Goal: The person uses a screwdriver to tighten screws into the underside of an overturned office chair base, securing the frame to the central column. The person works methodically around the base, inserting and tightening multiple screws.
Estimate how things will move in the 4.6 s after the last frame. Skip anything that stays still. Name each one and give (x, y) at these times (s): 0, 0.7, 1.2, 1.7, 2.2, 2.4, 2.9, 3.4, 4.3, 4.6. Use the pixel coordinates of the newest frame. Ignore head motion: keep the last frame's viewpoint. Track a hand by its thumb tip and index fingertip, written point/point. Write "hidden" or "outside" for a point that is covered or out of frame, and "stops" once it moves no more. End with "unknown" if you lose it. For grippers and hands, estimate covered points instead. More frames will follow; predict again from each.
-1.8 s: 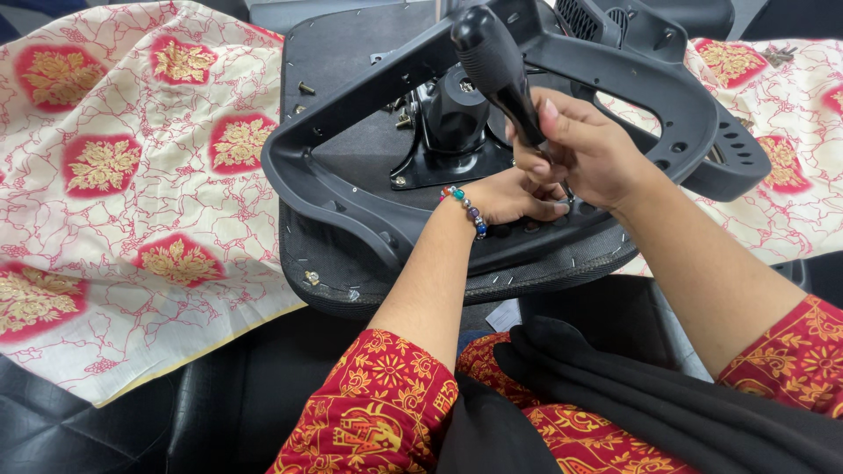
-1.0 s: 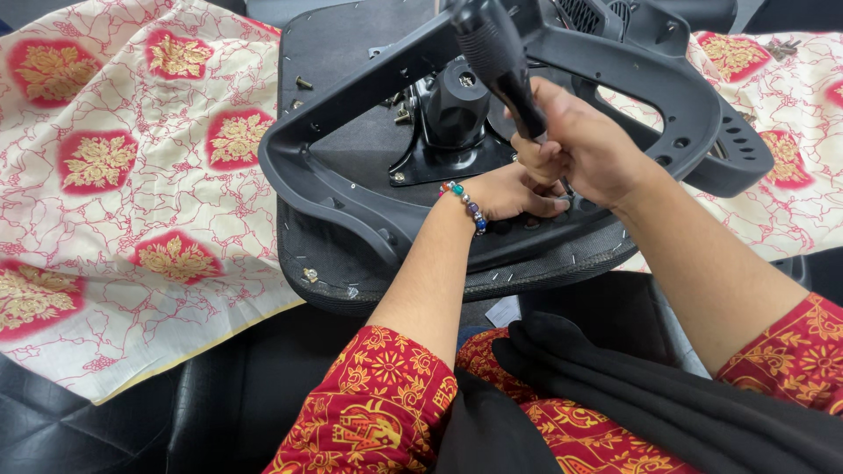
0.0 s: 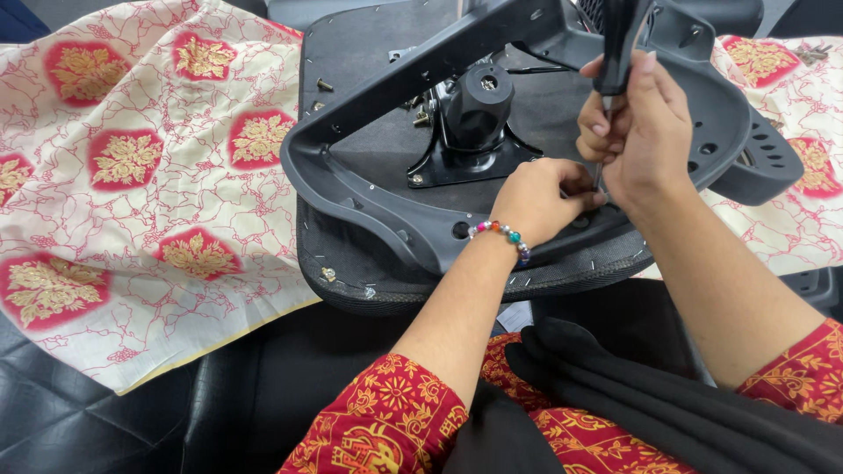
black-handled screwdriver: (614, 66) (692, 72) (689, 68) (672, 62) (661, 70) (643, 76) (626, 78) (616, 78) stops
left hand: (602, 200)/(588, 192) (600, 194)/(591, 186) (509, 123)/(507, 116) (450, 105)/(446, 110) (440, 104)/(437, 111) (433, 106)/(432, 113) (475, 90)/(474, 87) stops
right hand: (652, 54)/(594, 74) (730, 71)/(673, 71) (705, 86)/(680, 69) (680, 75)/(654, 71) (631, 75)/(635, 74) (585, 86)/(605, 68) (585, 88)/(575, 91) (579, 88)/(569, 95) stops

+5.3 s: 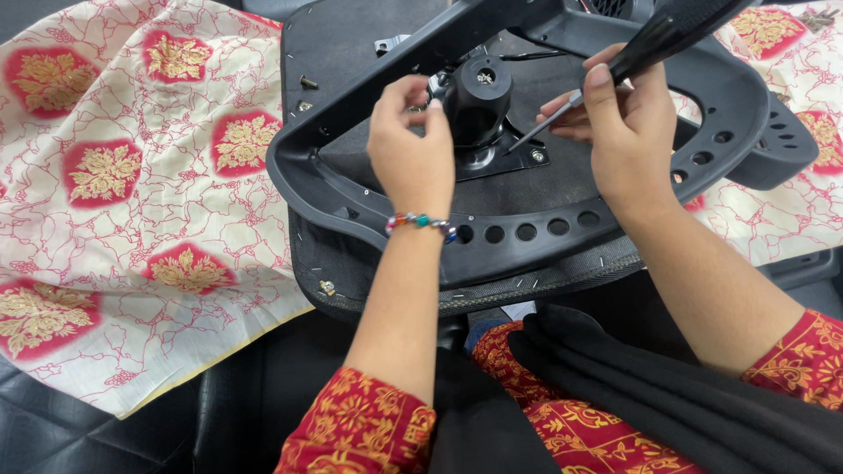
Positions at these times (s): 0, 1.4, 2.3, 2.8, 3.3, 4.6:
black-handled screwdriver: (635, 58) (566, 102) (529, 116) (527, 122) (513, 129) (496, 146)
small metal screw: (429, 100) (477, 206) (464, 211) (462, 211) hidden hidden
left hand: (435, 106)/(424, 88) (476, 219)/(472, 218) (472, 222)/(456, 223) (465, 212)/(457, 221) (461, 217)/(458, 225) (467, 236)/(467, 223)
right hand: (599, 67)/(596, 67) (531, 124)/(534, 116) (496, 158)/(505, 123) (500, 169)/(518, 123) (482, 177)/(504, 139) (482, 183)/(472, 159)

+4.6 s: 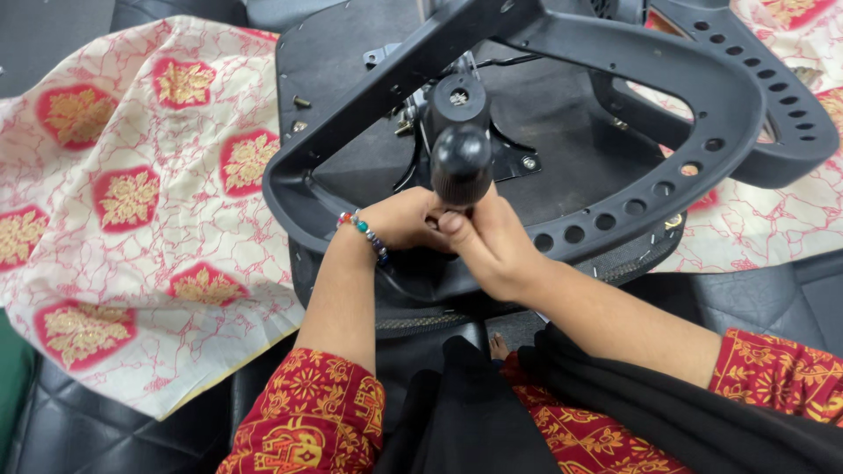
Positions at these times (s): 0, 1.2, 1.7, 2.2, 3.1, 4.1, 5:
black-handled screwdriver: (460, 174) (412, 150) (428, 138) (413, 157) (398, 159) (524, 112) (518, 123)
left hand: (461, 248)/(464, 233) (462, 245)/(463, 221) (465, 243)/(465, 215) (459, 253)/(458, 223) (453, 257)/(440, 223) (446, 243)/(440, 238) (439, 263)/(437, 251)
right hand: (444, 216)/(440, 187) (436, 184)/(421, 171) (452, 172)/(437, 166) (443, 177)/(407, 195) (431, 164)/(401, 194) (496, 156)/(498, 121) (485, 167)/(491, 141)

